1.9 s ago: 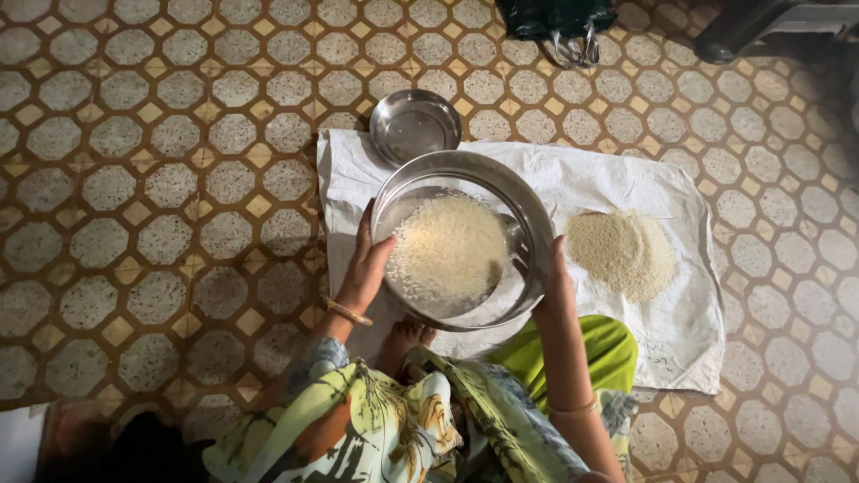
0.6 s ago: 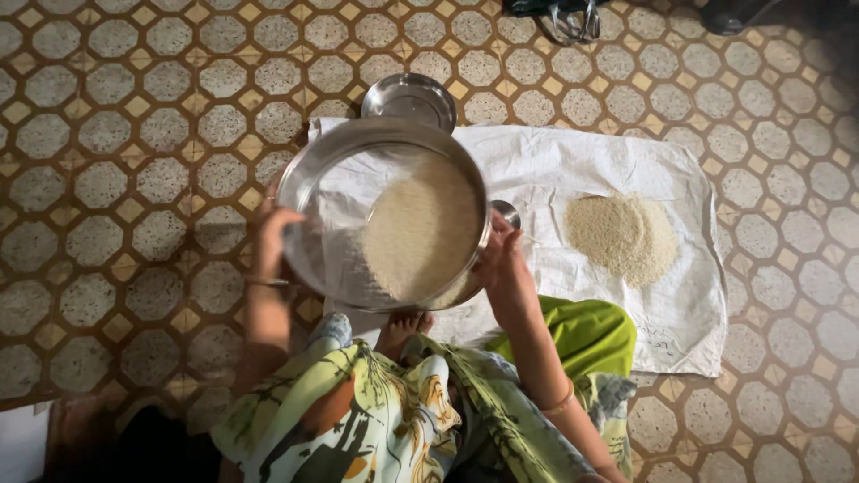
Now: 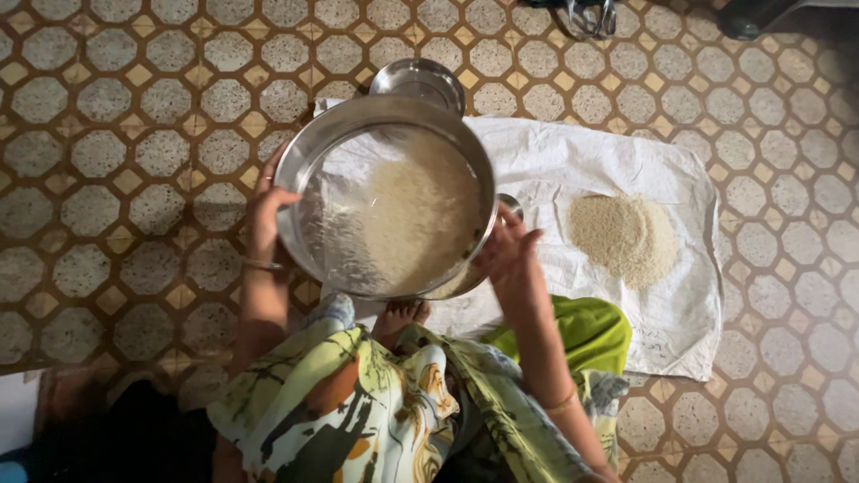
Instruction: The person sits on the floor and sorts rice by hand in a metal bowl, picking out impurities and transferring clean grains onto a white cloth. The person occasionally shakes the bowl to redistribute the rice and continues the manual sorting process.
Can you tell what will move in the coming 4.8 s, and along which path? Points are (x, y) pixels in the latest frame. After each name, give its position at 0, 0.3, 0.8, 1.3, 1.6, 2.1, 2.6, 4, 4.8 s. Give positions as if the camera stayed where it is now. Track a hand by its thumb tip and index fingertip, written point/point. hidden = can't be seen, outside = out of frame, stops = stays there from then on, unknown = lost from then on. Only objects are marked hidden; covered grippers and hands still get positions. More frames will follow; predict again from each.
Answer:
round steel sieve with rice: (384, 199) (460, 205) (452, 160) (482, 206) (388, 202) (381, 203) (378, 200) (445, 221) (469, 231)
left hand: (320, 202)/(293, 161) (377, 221)/(363, 165) (384, 212)/(352, 159) (397, 201)/(380, 170) (295, 184)/(314, 186) (283, 191)/(300, 196) (301, 185)/(317, 192) (407, 251)/(424, 201) (674, 291)/(750, 148)
right hand: (540, 231)/(500, 204) (580, 222)/(548, 211) (494, 248)/(513, 214) (572, 224)/(559, 216) (529, 234)/(496, 213) (522, 235)/(484, 212) (513, 232)/(480, 210) (503, 223)/(503, 211) (476, 263)/(471, 247)

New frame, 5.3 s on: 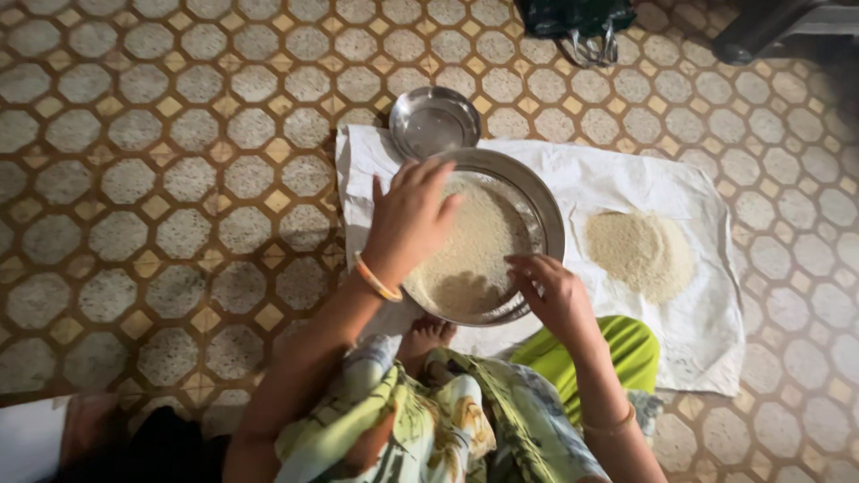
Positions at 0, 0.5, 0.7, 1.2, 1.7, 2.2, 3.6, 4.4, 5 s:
round steel sieve with rice: (478, 236) (475, 217) stops
left hand: (464, 194)/(453, 154) (398, 201)/(392, 173) (397, 199)/(393, 173) (398, 201)/(394, 171) stops
right hand: (516, 278)/(510, 261) (440, 291)/(432, 286) (431, 264)/(423, 261) (488, 259)/(482, 251) (437, 244)/(443, 235) (447, 239)/(440, 233) (440, 270)/(438, 271) (491, 226)/(499, 231) (499, 220)/(491, 214)

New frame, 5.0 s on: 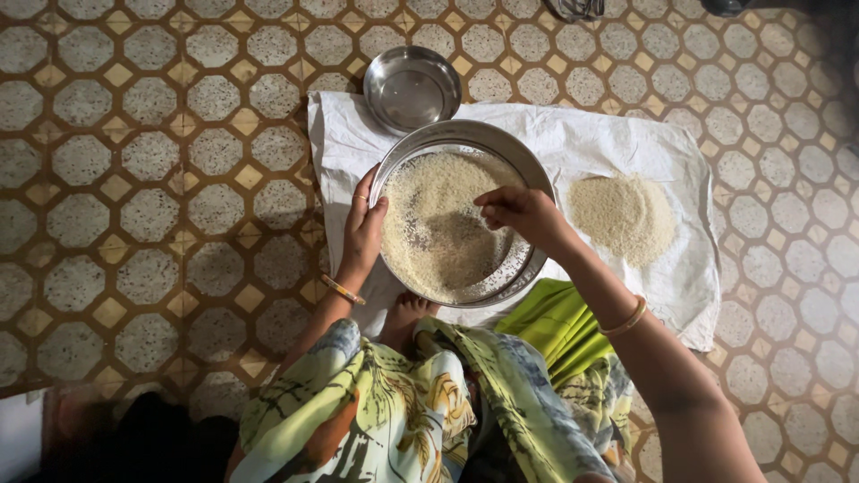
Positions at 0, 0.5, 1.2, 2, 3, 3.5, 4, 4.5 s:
right hand: (488, 210)/(480, 204) (492, 204)/(478, 210) (473, 191)/(475, 195) (429, 210)/(429, 204) (411, 228)/(411, 225) (410, 229)/(406, 230) (407, 230)/(404, 227) (413, 197)/(411, 190)

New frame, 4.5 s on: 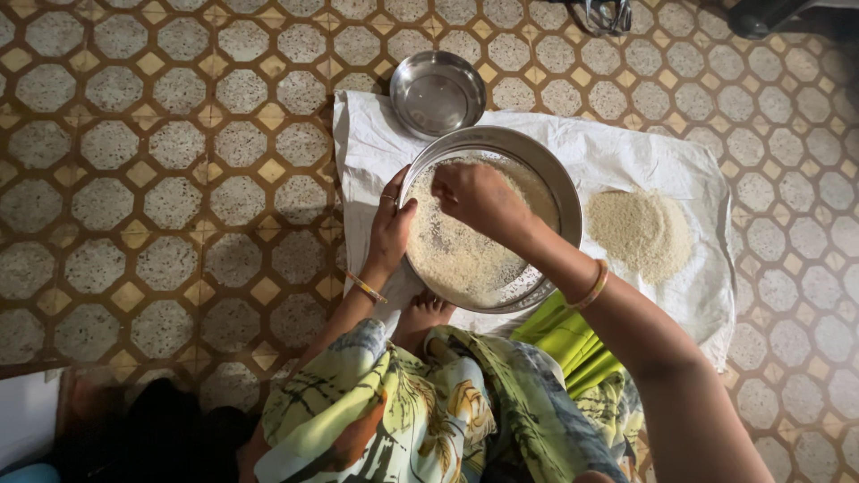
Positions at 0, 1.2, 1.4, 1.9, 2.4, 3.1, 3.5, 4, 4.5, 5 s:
right hand: (440, 197)/(438, 189) (514, 205)/(495, 204) (505, 207)/(503, 194) (515, 188)/(493, 166) (500, 213)/(492, 192) (429, 265)/(414, 258) (472, 247)/(466, 240) (479, 200)/(479, 201) (462, 181)/(462, 181) (470, 182)/(470, 176)

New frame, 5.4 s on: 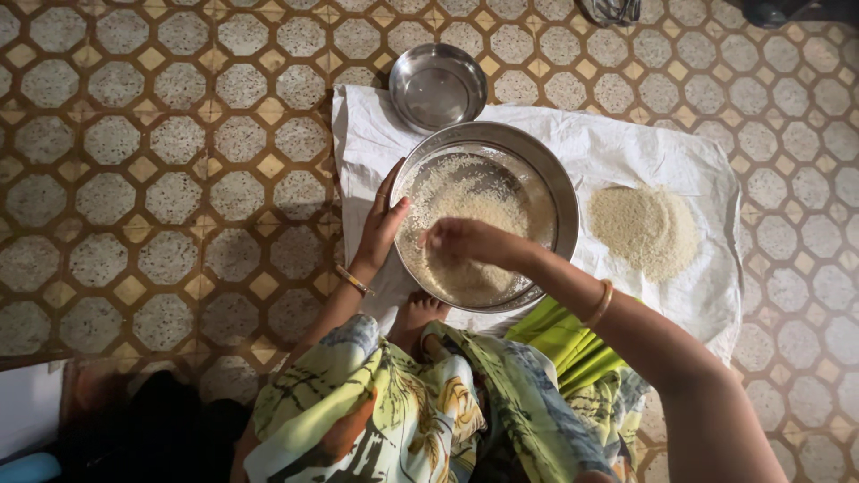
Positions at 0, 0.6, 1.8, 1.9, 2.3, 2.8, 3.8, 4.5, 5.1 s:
right hand: (438, 243)/(432, 244) (469, 261)/(460, 268) (431, 267)/(432, 276) (442, 228)/(430, 226) (491, 278)/(491, 287) (495, 283)/(489, 285) (438, 239)/(433, 249) (420, 198)/(406, 182) (497, 265)/(493, 262)

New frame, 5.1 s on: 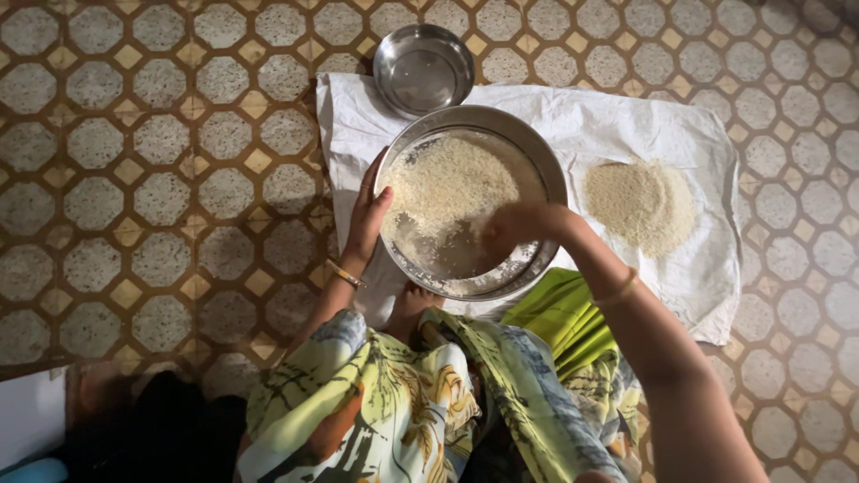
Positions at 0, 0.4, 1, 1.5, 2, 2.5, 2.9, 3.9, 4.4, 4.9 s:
right hand: (489, 254)/(485, 251) (504, 223)/(504, 227) (490, 219)/(483, 218) (525, 205)/(514, 206) (504, 232)/(499, 234) (451, 216)/(453, 209) (461, 207)/(459, 203) (481, 208)/(472, 213) stops

